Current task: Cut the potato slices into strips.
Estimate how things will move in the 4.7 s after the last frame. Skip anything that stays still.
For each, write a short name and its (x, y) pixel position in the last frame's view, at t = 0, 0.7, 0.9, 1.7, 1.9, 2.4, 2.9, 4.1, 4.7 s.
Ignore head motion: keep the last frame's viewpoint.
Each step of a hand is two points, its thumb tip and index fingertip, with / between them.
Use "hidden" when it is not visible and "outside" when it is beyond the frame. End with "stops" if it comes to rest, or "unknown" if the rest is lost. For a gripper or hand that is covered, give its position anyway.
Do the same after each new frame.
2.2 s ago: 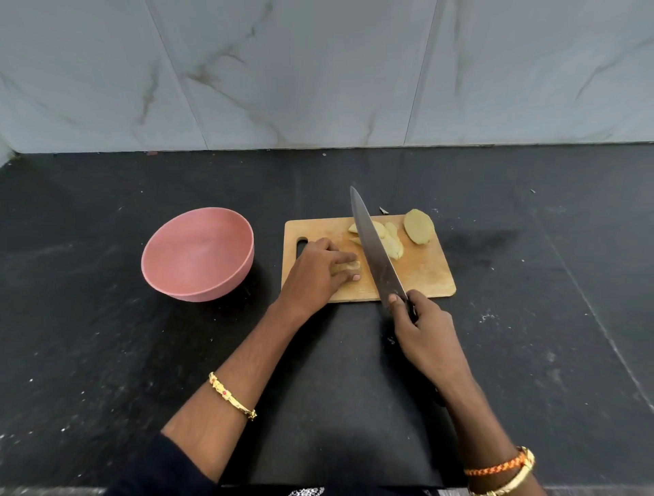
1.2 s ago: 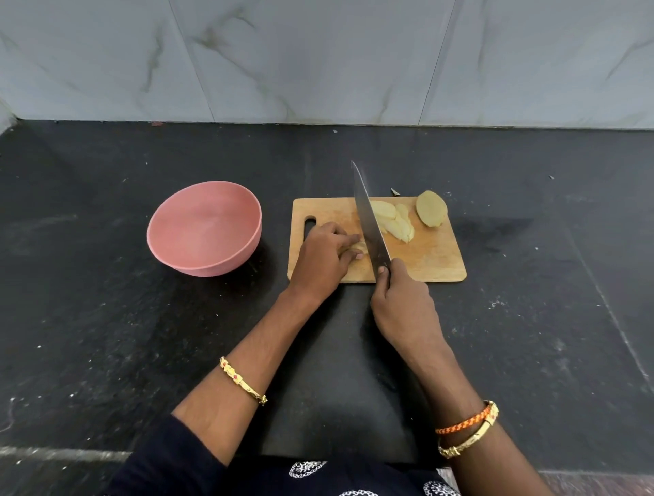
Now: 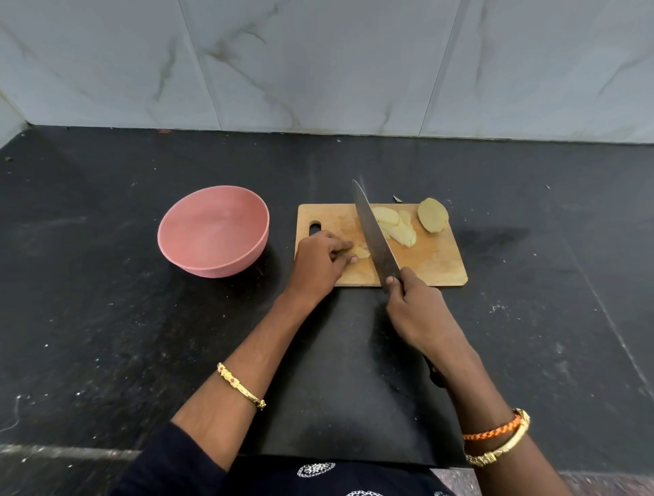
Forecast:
large kitchen knife with black handle: (377, 243) (374, 238) (370, 234) (374, 241) (372, 239) (365, 244) (372, 243) (361, 239) (366, 256)
left hand: (356, 254)/(352, 238) (355, 254)/(351, 238) (355, 254)/(350, 239) (355, 253)/(351, 239) (355, 252)/(351, 238) (355, 252)/(349, 237) (355, 253)/(350, 238) (351, 260)/(341, 224) (352, 258)/(347, 237)
right hand: (388, 273)/(387, 292) (381, 271)/(384, 290) (375, 265)/(378, 281) (386, 270)/(387, 296) (385, 268)/(385, 293) (376, 269)/(378, 287) (387, 274)/(385, 299) (375, 270)/(377, 292) (382, 285)/(384, 305)

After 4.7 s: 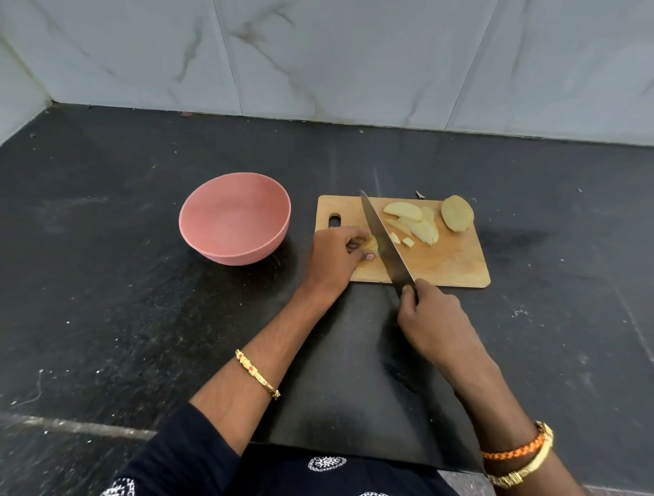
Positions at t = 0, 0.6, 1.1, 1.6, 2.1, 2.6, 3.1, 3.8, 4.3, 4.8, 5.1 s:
large kitchen knife with black handle: (388, 252) (378, 236) (379, 249) (372, 237) (366, 232) (374, 230) (361, 233) (412, 246) (446, 235) (443, 229) (458, 224)
bunch of cut potato pieces: (370, 245) (369, 247) (368, 247) (358, 250) (365, 250) (364, 247) (356, 246) (381, 253) (381, 244) (381, 233) (377, 238)
left hand: (373, 253)/(369, 231) (375, 248)/(367, 233) (374, 246)/(369, 237) (364, 252)/(361, 237) (364, 251)/(361, 239) (368, 251)/(362, 235) (363, 251)/(357, 237) (363, 247)/(359, 241) (427, 260)/(422, 245) (386, 218)/(387, 226) (374, 213)/(388, 212)
right hand: (403, 282)/(404, 302) (392, 270)/(395, 288) (392, 283)/(392, 295) (389, 275)/(390, 293) (381, 272)/(385, 284) (386, 265)/(383, 284) (376, 263)/(381, 280) (431, 280)/(433, 310) (458, 275)/(459, 307) (457, 271)/(458, 301) (466, 265)/(467, 297)

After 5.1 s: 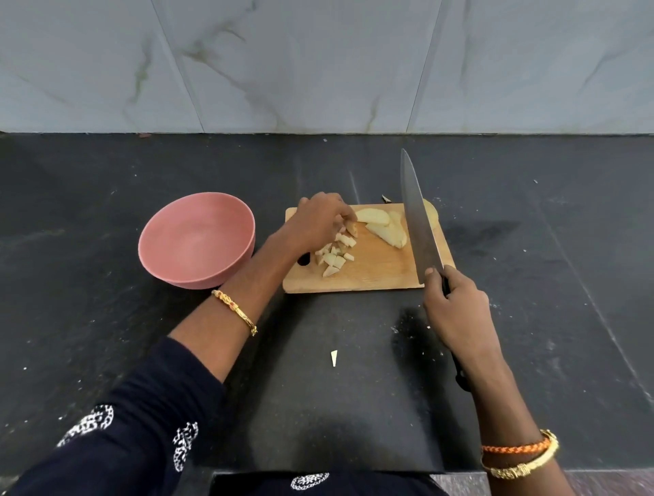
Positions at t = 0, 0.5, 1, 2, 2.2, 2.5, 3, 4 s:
large kitchen knife with black handle: (420, 227) (426, 228) (423, 221) (447, 261) (439, 256) (439, 260) (416, 262) (410, 241)
stacked potato slices: (372, 216) (375, 214) (376, 216) (393, 256) (395, 256) (396, 256) (388, 258) (386, 255)
pile of overlapping potato slices: (389, 233) (389, 233) (389, 233) (389, 233) (389, 233) (389, 233) (389, 233) (402, 220)
left hand: (341, 221)/(356, 219) (364, 214)/(369, 211) (373, 211)/(383, 204) (386, 249)/(395, 234) (384, 250)/(395, 241) (392, 252)/(397, 238) (388, 261)/(384, 240) (379, 258)/(379, 245)
right hand: (432, 266)/(435, 297) (437, 266)/(437, 296) (434, 256)/(432, 284) (467, 300)/(460, 322) (458, 294)/(453, 319) (458, 299)/(452, 326) (437, 300)/(442, 329) (438, 264)/(435, 277)

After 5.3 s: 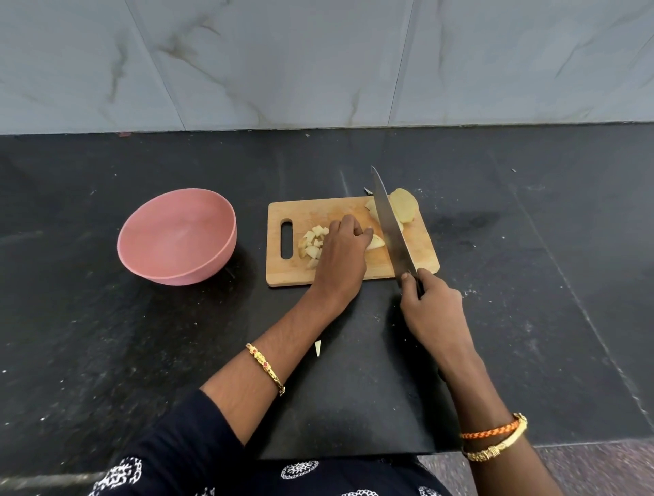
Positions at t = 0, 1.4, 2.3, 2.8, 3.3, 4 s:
large kitchen knife with black handle: (391, 231) (377, 242) (372, 227) (372, 225) (376, 248) (367, 224)
stacked potato slices: (374, 242) (374, 244) (367, 242) (365, 241) (363, 241) (357, 242)
left hand: (363, 234)/(367, 225) (365, 240)/(364, 234) (357, 241)/(357, 234) (361, 241)/(357, 231) (361, 239)/(360, 234) (348, 244)/(348, 213)
right hand: (407, 272)/(411, 298) (391, 291)/(394, 290) (389, 275)/(389, 274) (391, 258)/(392, 274) (397, 285)/(397, 290) (387, 256)/(389, 271)

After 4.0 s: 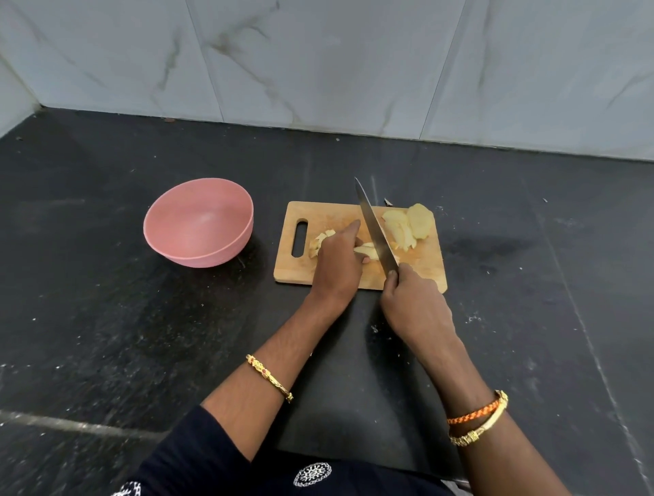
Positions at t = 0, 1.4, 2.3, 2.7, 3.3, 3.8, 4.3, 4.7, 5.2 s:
large kitchen knife with black handle: (378, 235) (370, 245) (380, 247) (368, 242) (382, 256) (365, 251) (411, 259) (407, 257) (398, 261)
left hand: (357, 252)/(362, 222) (358, 252)/(368, 244) (359, 252)/(360, 231) (349, 247)/(353, 228) (353, 248)/(358, 243) (354, 252)/(359, 246) (344, 239)/(342, 223) (334, 238)/(336, 223) (370, 236)/(369, 234)
right hand: (393, 269)/(393, 284) (383, 283)/(384, 290) (397, 278)/(397, 303) (385, 276)/(387, 287) (403, 284)/(401, 303) (382, 279)/(383, 297) (431, 297)/(426, 316) (434, 293)/(433, 305) (421, 296)/(421, 311)

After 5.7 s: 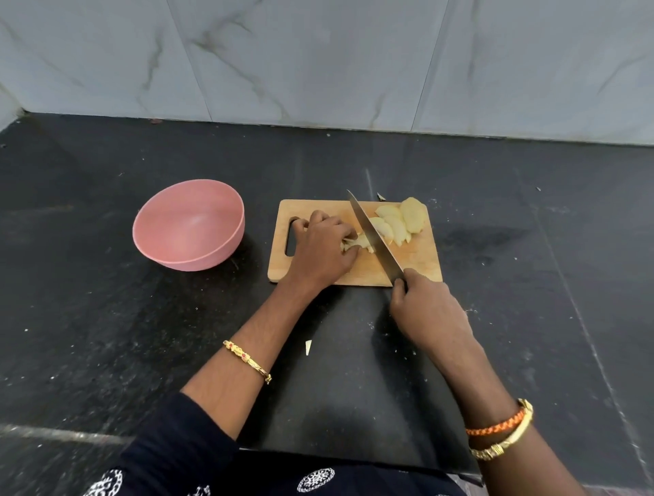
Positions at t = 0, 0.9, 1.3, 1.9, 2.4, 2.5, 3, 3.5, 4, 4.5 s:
large kitchen knife with black handle: (378, 244) (381, 245) (385, 243) (392, 252) (390, 251) (386, 248) (406, 225) (400, 226) (381, 228) (382, 228)
bunch of cut potato pieces: hidden hidden hidden (348, 233) (328, 244) (328, 244) (318, 242) (322, 243) stops
small triangular potato sliver: (308, 347) (308, 347) (308, 347) (308, 347) (308, 347) (308, 347) (308, 347) (308, 347) (308, 347) (321, 310)
left hand: (361, 241)/(357, 231) (365, 241)/(357, 221) (370, 237)/(360, 226) (357, 231)/(354, 209) (304, 222)/(314, 213) (300, 224)/(308, 212) (385, 255)/(381, 237) (358, 234)/(358, 234) (334, 342)/(315, 328) (325, 306)/(327, 293)
right hand: (399, 277)/(400, 294) (404, 278)/(403, 299) (406, 267)/(404, 285) (414, 281)/(413, 302) (422, 285)/(424, 298) (414, 281)/(416, 293) (427, 260)/(427, 280) (421, 263)/(425, 288) (400, 259)/(405, 282) (402, 262)/(409, 288)

